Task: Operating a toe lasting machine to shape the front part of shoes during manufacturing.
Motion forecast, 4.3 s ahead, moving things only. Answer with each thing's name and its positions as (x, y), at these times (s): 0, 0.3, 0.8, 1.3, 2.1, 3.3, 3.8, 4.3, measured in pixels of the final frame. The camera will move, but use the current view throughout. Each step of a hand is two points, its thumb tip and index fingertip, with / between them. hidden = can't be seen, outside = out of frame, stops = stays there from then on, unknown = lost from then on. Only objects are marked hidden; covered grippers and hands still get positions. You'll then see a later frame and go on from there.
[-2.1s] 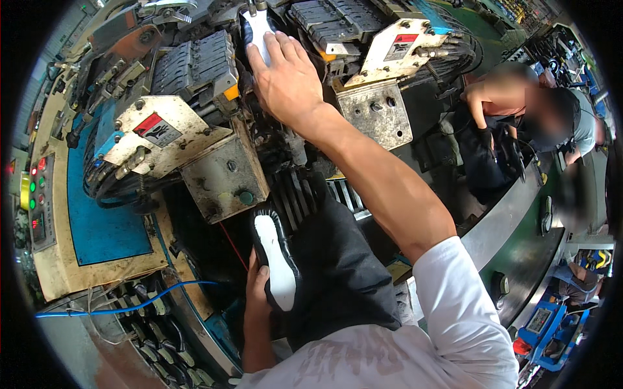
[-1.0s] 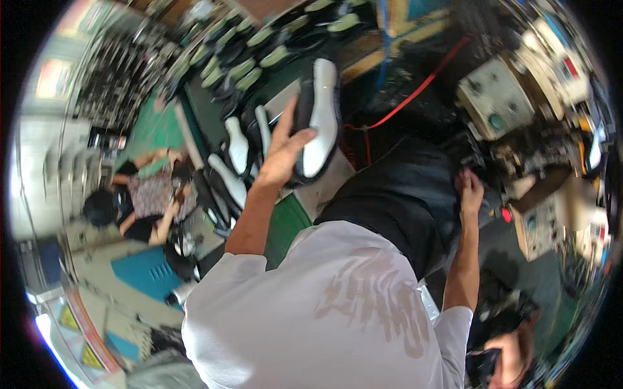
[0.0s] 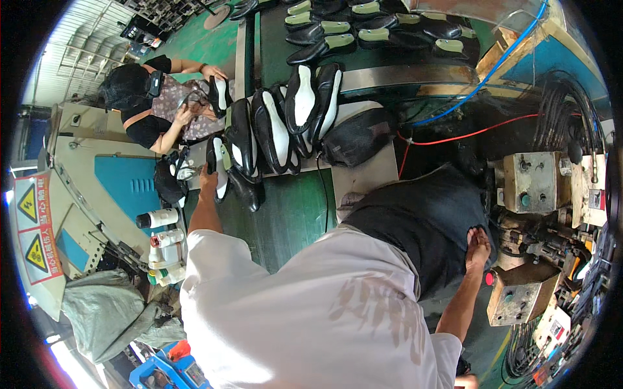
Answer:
black shoe on last with white insole: (218, 167) (223, 181) stops
black shoe on last with white insole: (582, 267) (582, 267) (582, 267) (582, 267) (582, 267) (481, 205) (237, 119) (213, 148)
black shoe on green last: (246, 191) (247, 191) (219, 167) hidden hidden hidden hidden hidden
left hand: (217, 171)/(207, 162) (250, 189)/(228, 181) (234, 179)/(231, 176) (202, 130)/(196, 125) (575, 230)/(567, 225) (478, 203)/(483, 176) (231, 114)/(215, 101) (219, 160)/(206, 146)
right hand: (481, 232)/(479, 226) (482, 240)/(481, 233) (483, 233)/(482, 225) (474, 240)/(476, 232) (460, 260)/(471, 261) (500, 212)/(509, 201) (478, 234)/(477, 228) (478, 238)/(477, 233)

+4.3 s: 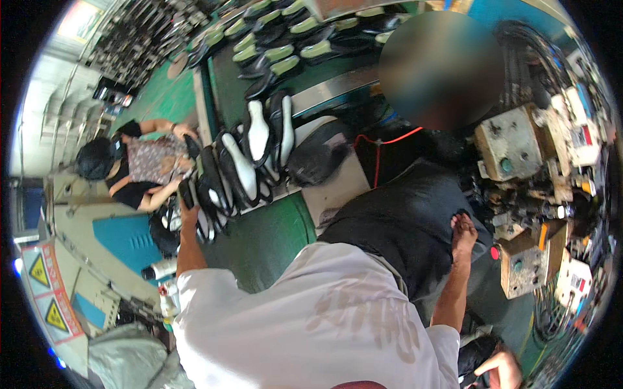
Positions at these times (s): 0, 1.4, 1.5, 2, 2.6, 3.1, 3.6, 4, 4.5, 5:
black shoe on last with white insole: hidden (348, 382) (345, 386) (355, 381) (450, 321) (455, 288) (452, 294) (448, 294) stops
left hand: (198, 203)/(182, 192) (419, 285)/(420, 290) (417, 287)/(419, 291) (415, 290)/(417, 293) (477, 308)/(480, 308) (484, 270)/(490, 270) (480, 275)/(486, 277) (480, 273)/(486, 279) (472, 271)/(484, 279) (470, 270)/(473, 270)
right hand: (465, 218)/(463, 213) (311, 360)/(305, 371) (317, 367)/(315, 381) (327, 351)/(315, 355) (440, 321)/(444, 292) (477, 278)/(485, 279) (476, 288)/(479, 288) (477, 286)/(479, 286) (467, 280)/(477, 286) (458, 294)/(457, 282)

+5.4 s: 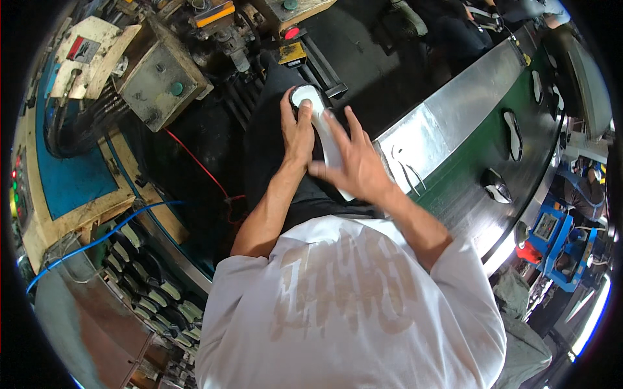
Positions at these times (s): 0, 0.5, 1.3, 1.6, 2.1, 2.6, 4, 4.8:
black shoe on last with white insole: (324, 138) (322, 129) outside outside outside (206, 13) outside outside
left hand: (309, 101)/(298, 88) (291, 87)/(290, 83) (123, 99)/(118, 91) (91, 104)/(86, 94) (91, 107)/(88, 96) (87, 110)/(85, 101) outside (81, 101)/(75, 94)
right hand: (321, 157)/(330, 114) (336, 183)/(320, 157) (259, 47)/(230, 11) (205, 13)/outside (201, 47)/(186, 6) (237, 55)/(237, 43) (195, 40)/(176, 5) (191, 28)/outside

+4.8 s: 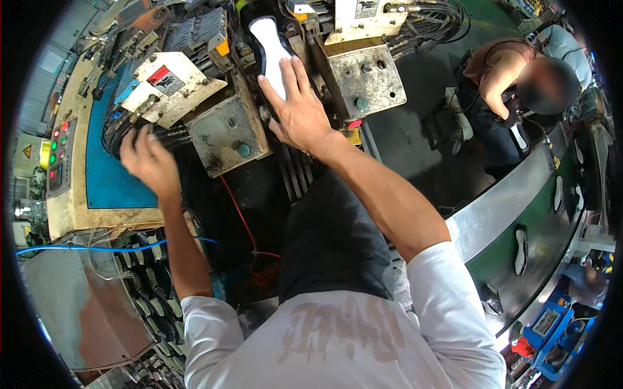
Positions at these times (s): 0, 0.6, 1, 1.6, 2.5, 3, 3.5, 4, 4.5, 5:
black shoe on last with white insole: (273, 60) (252, 23) (251, 17) (254, 28) stops
left hand: (152, 136)/(147, 125) (140, 147)/(137, 140) (139, 143)/(138, 136) (138, 143)/(140, 136) (138, 145)/(141, 138) (139, 145)/(141, 140) (140, 144)/(142, 140) (146, 137)/(147, 133) (147, 131)/(141, 129) (230, 82)/(241, 84)
right hand: (272, 114)/(262, 77) (245, 64)/(241, 24) (241, 55)/(238, 21) (324, 183)/(329, 164) (305, 184)/(310, 170) (308, 184)/(313, 171) (313, 181)/(319, 168) (324, 182)/(328, 165) (328, 195)/(334, 175) (330, 193)/(335, 172)

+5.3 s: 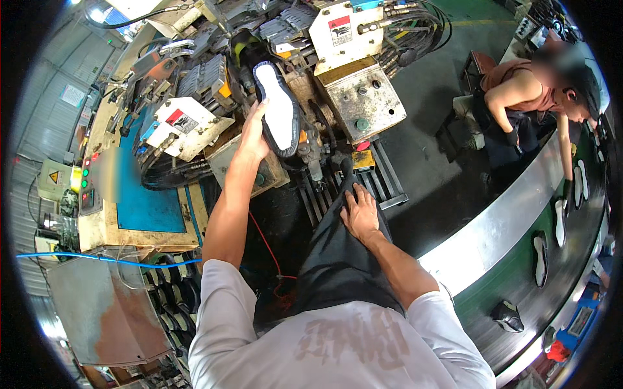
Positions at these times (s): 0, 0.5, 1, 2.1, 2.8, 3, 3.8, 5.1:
black shoe on last with white insole: (277, 109) (215, 194) (234, 379) hidden hidden hidden hidden hidden
black shoe on last with white insole: (507, 316) (507, 316) (507, 316) (507, 316) (507, 316) (507, 316) (507, 316) (480, 320)
left hand: (263, 99)/(271, 98) (236, 220)/(201, 209) (241, 376)/(229, 383) outside (290, 243)/(295, 236) (372, 235)/(375, 229) (359, 234)/(369, 232) (357, 233)/(368, 232)
right hand: (343, 210)/(347, 191) (344, 207)/(346, 189) (342, 196)/(337, 178) (245, 307)/(228, 301) (347, 277)/(320, 264) (396, 248)/(384, 231) (423, 334)/(429, 340) (472, 320)/(485, 325)

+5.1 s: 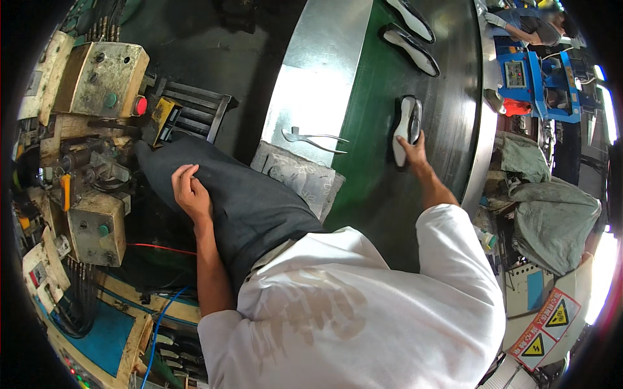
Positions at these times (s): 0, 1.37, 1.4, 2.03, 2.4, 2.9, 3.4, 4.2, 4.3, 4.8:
black shoe on last with white insole: (407, 130) (149, 239) (149, 238) (135, 214) (151, 205) (88, 260) (38, 179) (43, 180) (43, 181) (40, 167)
left hand: (190, 177)/(196, 166) (169, 243)/(134, 223) (169, 242)/(134, 222) (134, 219)/(109, 191) (150, 173)/(146, 164) (128, 188)/(128, 175) (159, 164)/(149, 161) (72, 298)/(69, 294) stops
right hand: (398, 136)/(419, 129) (210, 205)/(177, 167) (210, 205)/(177, 167) (198, 203)/(169, 152) (229, 202)/(187, 200) (204, 203)/(175, 199) (62, 193)/(42, 198) (72, 193)/(50, 199) (74, 189)/(50, 195) (53, 189)/(37, 192)

